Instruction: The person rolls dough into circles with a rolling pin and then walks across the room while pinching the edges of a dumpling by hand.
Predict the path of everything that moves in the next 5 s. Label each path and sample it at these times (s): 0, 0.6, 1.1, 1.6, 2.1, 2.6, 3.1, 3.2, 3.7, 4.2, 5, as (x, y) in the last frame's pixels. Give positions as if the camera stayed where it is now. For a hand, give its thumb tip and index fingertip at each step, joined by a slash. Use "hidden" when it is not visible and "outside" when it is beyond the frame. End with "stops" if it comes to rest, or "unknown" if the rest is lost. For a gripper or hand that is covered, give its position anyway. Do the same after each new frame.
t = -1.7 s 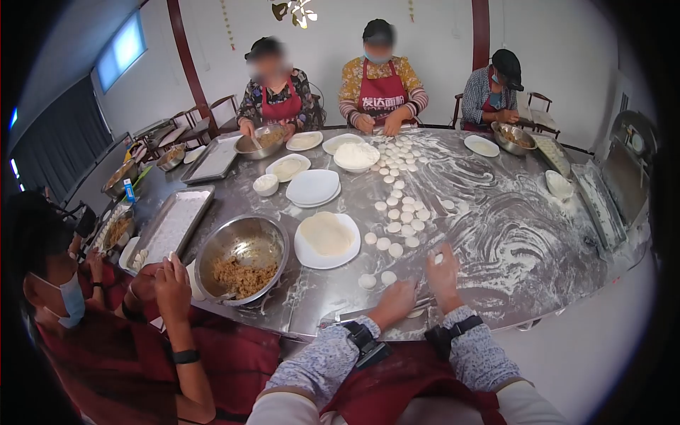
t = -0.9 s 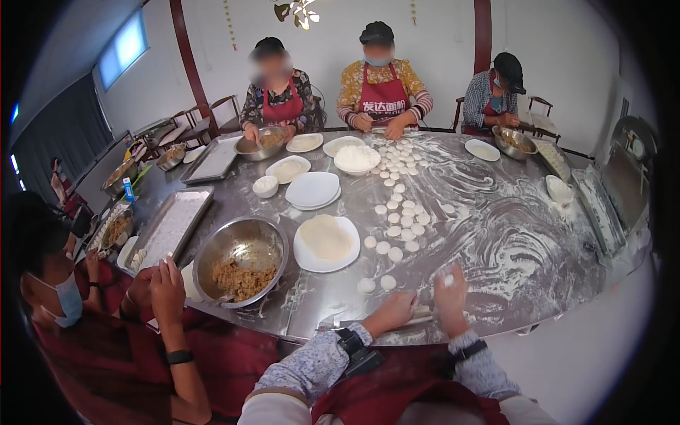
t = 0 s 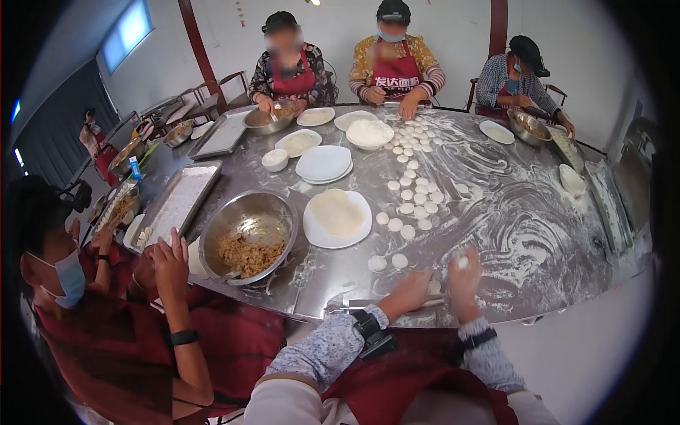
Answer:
metal rolling pin with white handle: (402, 303) (398, 300) (397, 303) (401, 309) (405, 315) (407, 315) (408, 313) (407, 304) (411, 311) (413, 304) (424, 313)
round piece of white dough: (432, 289) (433, 289) (433, 289) (430, 292) (419, 297) (422, 295) (423, 295) (425, 293) (422, 271) (431, 256) (441, 251)
left hand: (430, 284)/(430, 279) (430, 281)/(429, 279) (429, 280)/(429, 276) (430, 284)/(429, 280) (420, 280)/(420, 277) (421, 282)/(420, 279) (422, 284)/(419, 281) (424, 286)/(422, 282) (424, 259)/(424, 261) (434, 244)/(433, 245) (433, 227)/(433, 231)
right hand: (457, 257)/(460, 256) (453, 250)/(456, 248) (454, 254)/(457, 251) (459, 264)/(462, 262) (462, 275)/(465, 274) (461, 270)/(465, 270) (459, 266)/(464, 263) (457, 258)/(461, 257) (473, 263)/(463, 263) (461, 245)/(457, 242) (467, 247)/(465, 249)

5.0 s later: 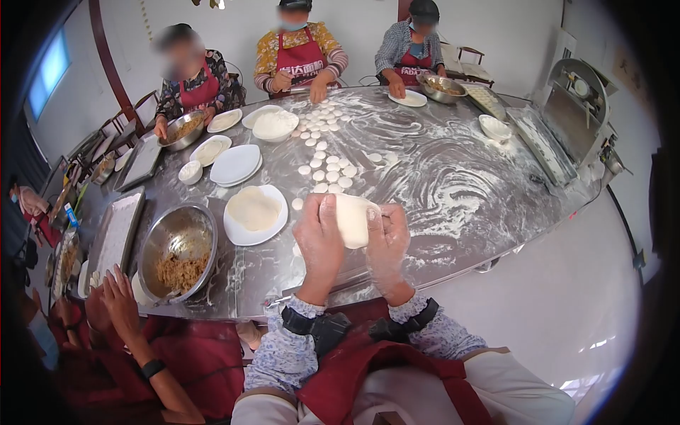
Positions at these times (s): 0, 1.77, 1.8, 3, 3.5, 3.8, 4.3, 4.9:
metal rolling pin with white handle: (346, 285) (343, 288) (342, 287) (338, 284) (328, 275) (324, 276) (321, 274) (337, 285)
round piece of white dough: (354, 220) (252, 208) stops
left hand: (327, 197)/(331, 202) (328, 247)/(325, 239) (331, 250)/(328, 240) (357, 263)/(351, 257) (359, 253)/(356, 252) (357, 253)/(355, 250) (357, 247)/(354, 245) (351, 249)/(350, 247)
right hand: (370, 209)/(371, 212) (421, 223)/(417, 222) (424, 224)/(417, 224) (380, 239)/(387, 230) (369, 222)/(376, 217) (363, 218)/(372, 214) (360, 213)/(369, 208) (378, 233)/(387, 230)

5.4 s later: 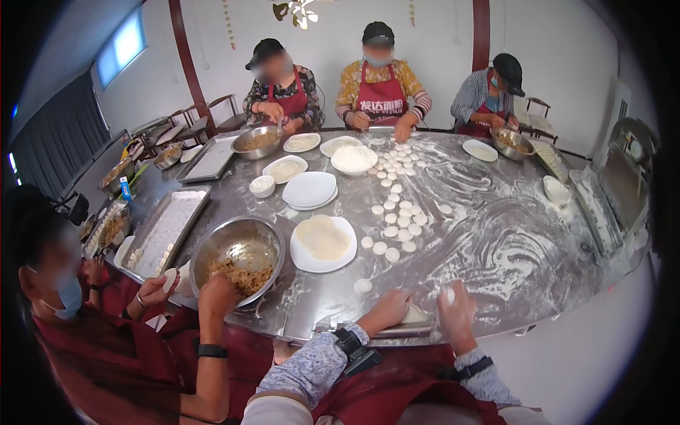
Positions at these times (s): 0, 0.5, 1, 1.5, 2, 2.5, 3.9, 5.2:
metal rolling pin with white handle: (391, 331) (389, 322) (384, 316) (382, 316) (382, 317) (384, 319) (393, 323) (393, 334)
round piece of white dough: (413, 316) (416, 311) (416, 315) (417, 317) hidden hidden (324, 238) (324, 238)
round piece of white dough: (363, 285) (363, 285) (363, 285) (363, 285) (363, 285) (363, 285) (393, 296) (392, 311)
left hand: (409, 301)/(409, 297) (414, 303)/(413, 298) (415, 300)/(415, 296) (416, 298)/(417, 294) (418, 297)/(416, 295) (415, 299)/(415, 296) (394, 296)/(393, 288) (391, 307)/(389, 302)
right hand: (439, 292)/(449, 288) (436, 282)/(445, 277) (431, 270)/(441, 266) (430, 268)/(439, 265) (430, 268)/(441, 266) (435, 276)/(444, 273) (463, 284)/(463, 286) (442, 308)/(450, 307)

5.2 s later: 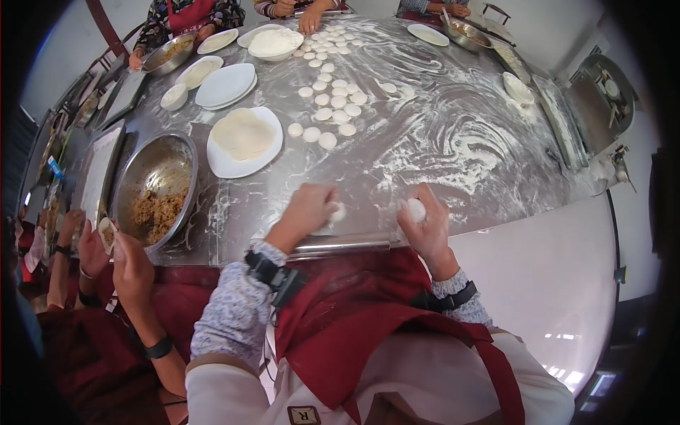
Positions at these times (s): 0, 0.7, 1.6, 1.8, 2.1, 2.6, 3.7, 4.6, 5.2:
metal rolling pin with white handle: (340, 245) (344, 243) (342, 238) (328, 214) (335, 223) (332, 219) (343, 238) (342, 238) (335, 238)
round piece of white dough: (336, 211) (360, 215) (366, 214) (366, 213) (367, 210) (365, 207) (358, 212) (356, 216) (324, 182)
left hand: (334, 208)/(330, 201) (356, 205)/(351, 202) (352, 202)/(351, 198) (360, 188)/(357, 186) (359, 200)/(361, 197) (358, 191)/(356, 185) (347, 197)/(349, 192) (348, 198)/(346, 193) (315, 171)/(313, 165)
right hand: (399, 206)/(409, 204) (394, 186)/(404, 179) (388, 184)/(402, 176) (370, 149)/(385, 144) (380, 164)/(394, 158) (374, 152)/(388, 147) (388, 182)/(404, 175) (391, 185)/(404, 181) (393, 187)/(406, 184)

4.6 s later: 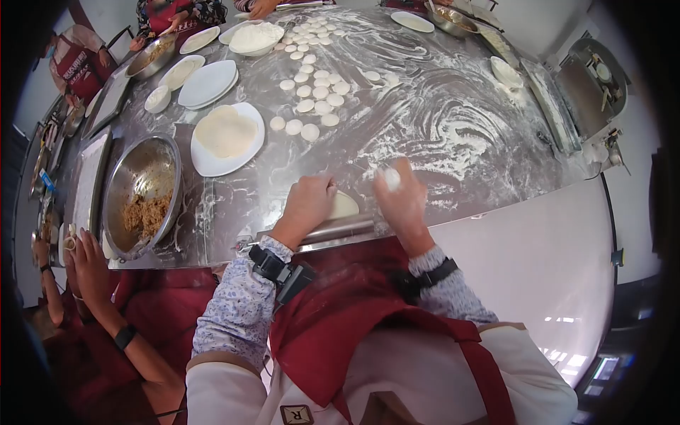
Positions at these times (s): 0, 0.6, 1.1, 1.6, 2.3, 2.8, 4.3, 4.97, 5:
metal rolling pin with white handle: (327, 231) (320, 231) (320, 229) (326, 237) (314, 205) (316, 205) (328, 236) (316, 210) (316, 211)
round piece of white dough: (341, 207) (307, 175) (221, 118) stops
round piece of white dough: (310, 132) (310, 132) (324, 164) (339, 202) (347, 201) (347, 201) (343, 207) (342, 211) (341, 212)
left hand: (332, 189)/(330, 185) (296, 164)/(294, 158) (315, 141)/(315, 136) (338, 197)/(333, 192) (343, 174)/(339, 174) (336, 180)/(335, 177) (332, 191)/(331, 187) (334, 183)/(334, 178) (334, 179)/(334, 175)
right hand: (374, 174)/(389, 169) (377, 176)/(391, 172) (371, 169)/(386, 166) (379, 178)/(393, 177) (348, 133)/(364, 125) (352, 135)/(366, 128) (375, 176)/(390, 171) (355, 144)/(372, 139) (354, 144)/(371, 139)

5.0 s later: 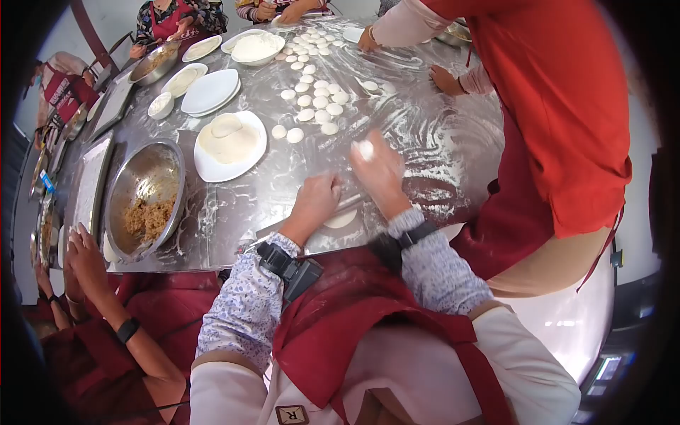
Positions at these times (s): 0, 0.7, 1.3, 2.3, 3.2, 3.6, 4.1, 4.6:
metal rolling pin with white handle: (317, 216) (327, 234) (316, 220) (321, 236) (329, 233) (325, 224) (329, 235) (329, 235)
round piece of white dough: (341, 216) (339, 210) (338, 198) (226, 132) stops
round piece of white dough: (294, 135) (294, 135) (294, 135) (307, 194) (348, 207) (349, 202) (348, 210) (347, 208)
left hand: (334, 185)/(334, 181) (327, 196)/(325, 192) (332, 195)/(334, 187) (299, 195)/(298, 184) (343, 194)/(338, 193) (345, 192)/(340, 188) (337, 195)/(336, 192) (333, 200)/(333, 196)
right hand: (353, 151)/(370, 146) (372, 181)/(386, 176) (357, 155)/(373, 152) (375, 179)/(388, 175) (368, 173)/(381, 168) (365, 165)/(378, 159) (370, 174)/(384, 169) (370, 178)/(383, 170)

